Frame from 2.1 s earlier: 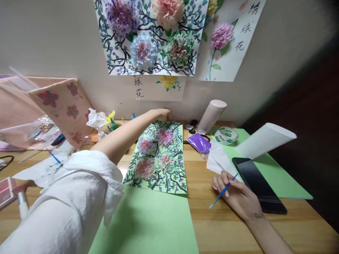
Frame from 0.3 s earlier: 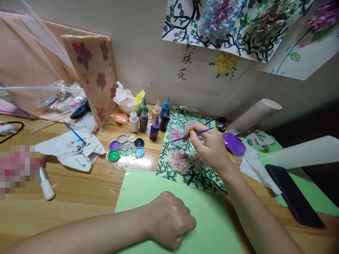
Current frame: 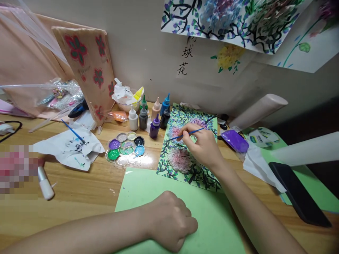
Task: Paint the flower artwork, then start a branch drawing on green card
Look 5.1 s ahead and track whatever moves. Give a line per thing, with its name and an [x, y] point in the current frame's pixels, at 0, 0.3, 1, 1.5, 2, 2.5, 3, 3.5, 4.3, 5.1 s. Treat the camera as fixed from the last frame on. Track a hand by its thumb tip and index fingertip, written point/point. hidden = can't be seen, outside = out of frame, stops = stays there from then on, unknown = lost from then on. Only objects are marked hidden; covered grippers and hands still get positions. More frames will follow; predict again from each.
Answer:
thin blue paintbrush: [186, 134] [187, 134] [186, 136] [160, 153] [181, 138] [184, 134] [185, 134] [171, 148] [186, 136] [185, 137]
left hand: [180, 232]/[179, 230] [182, 233]/[180, 230] [182, 234]/[180, 231] [184, 239]/[181, 234] [182, 235]/[181, 231] [181, 233]/[180, 231] [181, 234]/[181, 232] stops
right hand: [183, 133]/[180, 138] [184, 132]/[179, 138] [184, 133]/[179, 139] [160, 155]/[151, 154] [177, 139]/[168, 141] [182, 134]/[178, 138] [183, 133]/[180, 139] [169, 148]/[163, 152] [183, 135]/[177, 141] [184, 136]/[182, 141]

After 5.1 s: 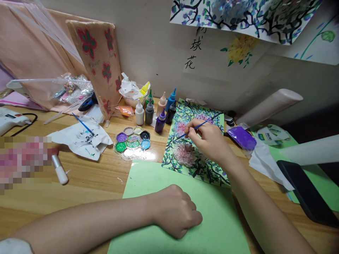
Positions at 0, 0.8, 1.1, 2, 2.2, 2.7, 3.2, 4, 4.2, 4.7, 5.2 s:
thin blue paintbrush: [191, 131] [191, 130] [191, 130] [182, 135] [167, 144] [196, 128] [191, 130] [190, 132] [190, 132] [171, 141] [191, 133]
right hand: [190, 129]/[188, 135] [189, 129]/[184, 135] [188, 129]/[185, 134] [182, 133]/[175, 138] [169, 144]/[163, 146] [194, 126]/[188, 132] [189, 131]/[185, 136] [190, 131]/[186, 137] [189, 131]/[186, 136] [173, 141]/[168, 146] [190, 130]/[188, 138]

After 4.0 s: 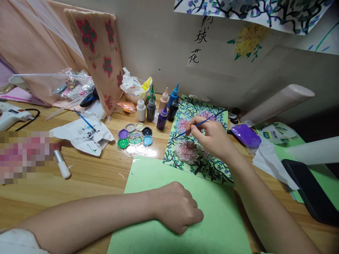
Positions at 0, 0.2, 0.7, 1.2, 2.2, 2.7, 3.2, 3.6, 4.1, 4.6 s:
thin blue paintbrush: [192, 128] [192, 128] [173, 138] [194, 130] [194, 129] [192, 130] [192, 131] [187, 132] [184, 137] [189, 136]
right hand: [192, 128]/[188, 133] [192, 127]/[189, 133] [175, 137]/[169, 143] [193, 127]/[191, 135] [192, 128]/[190, 134] [190, 129]/[188, 136] [191, 129]/[189, 136] [187, 132]/[182, 137] [183, 137]/[179, 143] [186, 135]/[185, 141]

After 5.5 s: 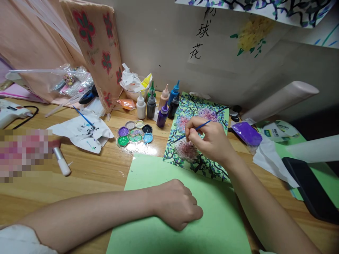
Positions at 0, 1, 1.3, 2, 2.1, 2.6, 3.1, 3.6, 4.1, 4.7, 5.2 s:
thin blue paintbrush: [191, 132] [196, 133] [189, 135] [191, 135] [188, 137] [187, 136] [190, 137] [190, 139] [187, 142] [182, 134] [173, 138]
right hand: [189, 130]/[188, 137] [194, 123]/[192, 140] [185, 127]/[187, 143] [186, 127]/[188, 145] [184, 129]/[186, 146] [184, 128]/[186, 144] [184, 128]/[187, 145] [185, 129]/[186, 148] [180, 135]/[185, 152] [181, 131]/[177, 140] [175, 136]/[170, 141]

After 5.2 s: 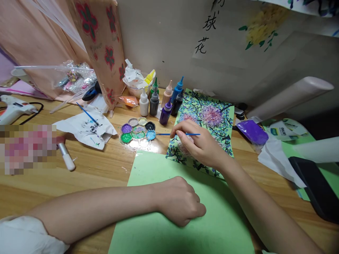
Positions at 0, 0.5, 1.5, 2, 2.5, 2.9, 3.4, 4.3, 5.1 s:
thin blue paintbrush: [177, 135] [195, 142] [178, 135] [202, 134] [196, 136] [196, 137] [174, 136] [225, 123] [216, 126]
left hand: [188, 215]/[188, 211] [188, 215]/[188, 211] [187, 215]/[188, 211] [188, 215]/[188, 212] [187, 215]/[188, 211] [187, 214]/[188, 212] [187, 215]/[187, 211] [181, 209]/[182, 207] [184, 210]/[183, 209]
right hand: [179, 133]/[174, 138] [191, 139]/[191, 149] [180, 134]/[174, 138] [194, 131]/[192, 140] [188, 132]/[191, 145] [188, 134]/[193, 147] [177, 137]/[169, 139] [218, 120]/[209, 132] [214, 121]/[206, 133]

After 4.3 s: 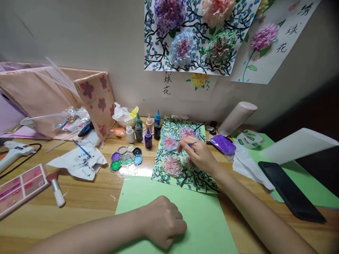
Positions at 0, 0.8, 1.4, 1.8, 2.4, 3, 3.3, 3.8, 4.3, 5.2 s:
thin blue paintbrush: [186, 145] [183, 147] [154, 160] [155, 159] [154, 160] [177, 150] [178, 150] [177, 150] [183, 146] [187, 144]
right hand: [181, 143]/[179, 152] [180, 144]/[179, 153] [159, 161]/[150, 162] [158, 160]/[150, 161] [159, 159]/[151, 161] [179, 150]/[176, 155] [180, 148]/[177, 153] [179, 148]/[176, 153] [185, 144]/[182, 148] [189, 141]/[186, 146]

